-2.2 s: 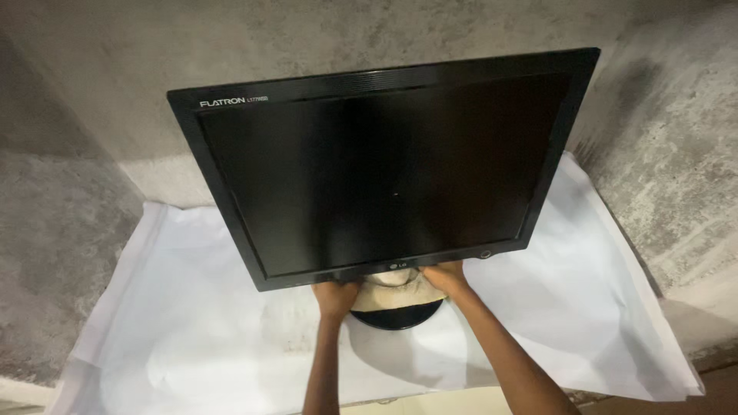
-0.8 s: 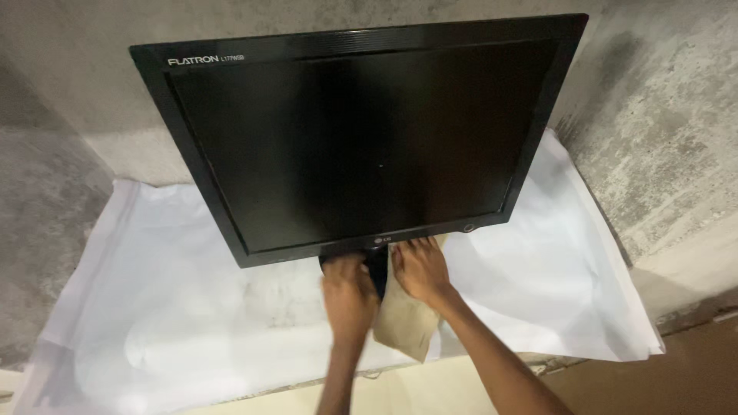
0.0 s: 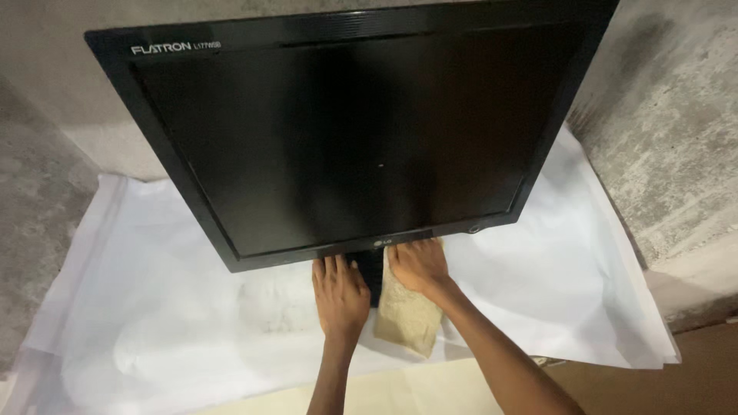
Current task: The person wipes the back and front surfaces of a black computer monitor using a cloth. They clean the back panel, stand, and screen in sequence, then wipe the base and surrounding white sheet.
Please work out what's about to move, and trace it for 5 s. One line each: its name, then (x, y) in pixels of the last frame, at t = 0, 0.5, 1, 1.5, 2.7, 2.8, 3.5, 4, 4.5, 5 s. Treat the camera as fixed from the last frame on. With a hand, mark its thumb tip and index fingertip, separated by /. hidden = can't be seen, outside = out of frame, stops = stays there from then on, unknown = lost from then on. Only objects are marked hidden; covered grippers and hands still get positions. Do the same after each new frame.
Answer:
beige cleaning cloth: (412, 300) (410, 308) (411, 312) (402, 312) (367, 319) (362, 312) (376, 314) (442, 299) (459, 267) (458, 266)
left hand: (352, 266)/(337, 244) (353, 263)/(334, 238) (340, 260)/(323, 242) (334, 261)/(323, 243) (308, 263)/(289, 249) (304, 263)/(286, 252) (307, 258)/(294, 243) (331, 257)/(313, 238) (343, 261)/(327, 242) (347, 261)/(336, 247)
right hand: (393, 249)/(401, 247) (388, 256)/(398, 233) (390, 281)/(393, 247) (381, 289)/(375, 255) (337, 283)/(328, 252) (329, 276)/(325, 249) (351, 282)/(345, 254) (454, 264)/(445, 239) (503, 233)/(489, 222) (489, 223)/(482, 214)

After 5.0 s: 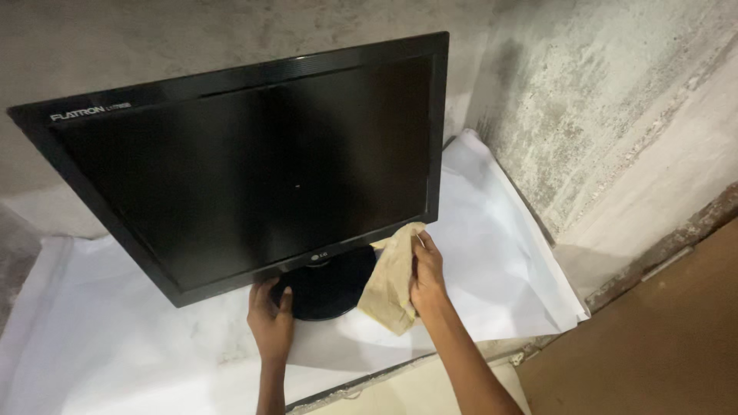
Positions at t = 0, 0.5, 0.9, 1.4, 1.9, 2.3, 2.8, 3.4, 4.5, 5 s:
beige cleaning cloth: (392, 279) (380, 284) (387, 283) (363, 289) (330, 300) (313, 304) (319, 311) (277, 315) (286, 310) (363, 299)
left hand: (288, 289)/(277, 278) (286, 290)/(277, 278) (285, 289)/(277, 278) (281, 290)/(274, 280) (275, 287)/(274, 280) (267, 287)/(269, 278) (266, 288)/(268, 279) (242, 296)/(262, 287) (256, 296)/(263, 288) (301, 293)/(285, 283)
right hand: (411, 237)/(407, 230) (402, 244)/(389, 236) (407, 238)/(390, 238) (376, 247)/(361, 246) (341, 257)/(327, 258) (329, 264)/(319, 260) (337, 262)/(326, 258) (282, 279)/(276, 279) (293, 271)/(293, 272) (385, 245)/(379, 244)

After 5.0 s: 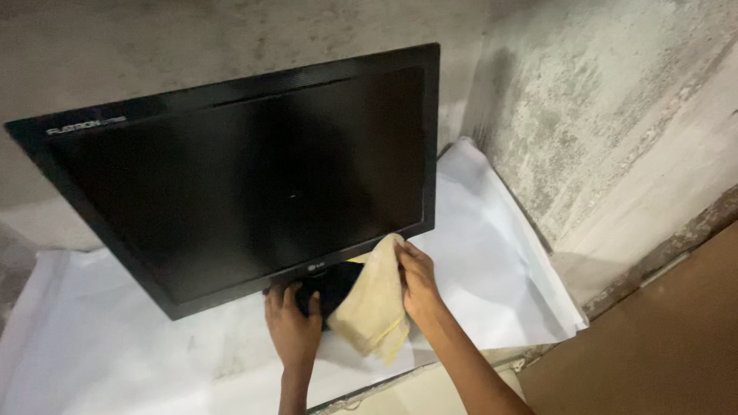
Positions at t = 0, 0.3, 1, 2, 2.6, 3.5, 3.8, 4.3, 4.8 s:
beige cleaning cloth: (374, 300) (400, 283) (403, 284) (133, 286) (117, 279) (218, 314) (266, 308) (352, 281) (408, 269)
left hand: (313, 294)/(297, 283) (316, 294)/(302, 282) (318, 299)/(300, 289) (160, 319)/(195, 321) (139, 327)/(193, 296) (156, 334)/(186, 308) (168, 338)/(195, 304) (289, 292)/(295, 282) (363, 259)/(364, 250)
right hand: (395, 246)/(388, 245) (425, 231)/(418, 229) (410, 242)/(417, 227) (102, 242)/(73, 230) (101, 257)/(74, 245) (242, 308)/(227, 300) (296, 281)/(285, 275) (372, 257)/(364, 249) (435, 223)/(435, 213)

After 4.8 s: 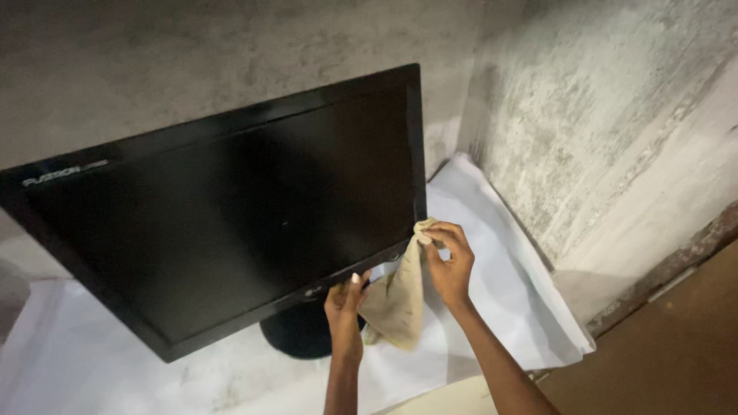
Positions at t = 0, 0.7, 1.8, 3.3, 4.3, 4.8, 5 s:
beige cleaning cloth: (400, 288) (408, 153) (432, 142) (408, 122) (259, 175) (116, 225) (101, 232)
left hand: (354, 279)/(356, 269) (356, 270)/(365, 270) (272, 184)/(252, 156) (125, 125)/(135, 134) outside/(26, 134) outside/(27, 142) outside/(39, 145)
right hand: (426, 240)/(425, 230) (414, 93)/(412, 74) (415, 93)/(413, 72) (315, 77)/(327, 79) (144, 120)/(158, 110) (8, 219)/outside (33, 247)/outside

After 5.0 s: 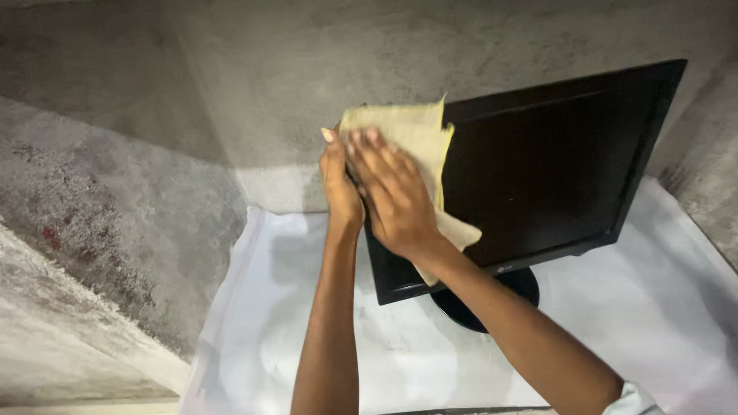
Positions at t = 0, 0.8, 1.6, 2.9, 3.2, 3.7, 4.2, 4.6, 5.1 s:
beige cleaning cloth: (415, 179) (423, 197) (439, 194) (478, 304) stops
left hand: (324, 133)/(360, 114) (342, 132)/(374, 126) (372, 132)/(390, 128) (449, 275)/(459, 285) (462, 281)/(485, 311) (471, 279)/(485, 311) (476, 283)/(490, 319) stops
right hand: (365, 182)/(355, 145) (384, 190)/(366, 158) (411, 197)/(397, 162) (561, 283)/(536, 311) (552, 286)/(543, 327) (548, 284)/(538, 325) (551, 282)/(542, 322) (547, 283)/(542, 323) (543, 284)/(540, 324)

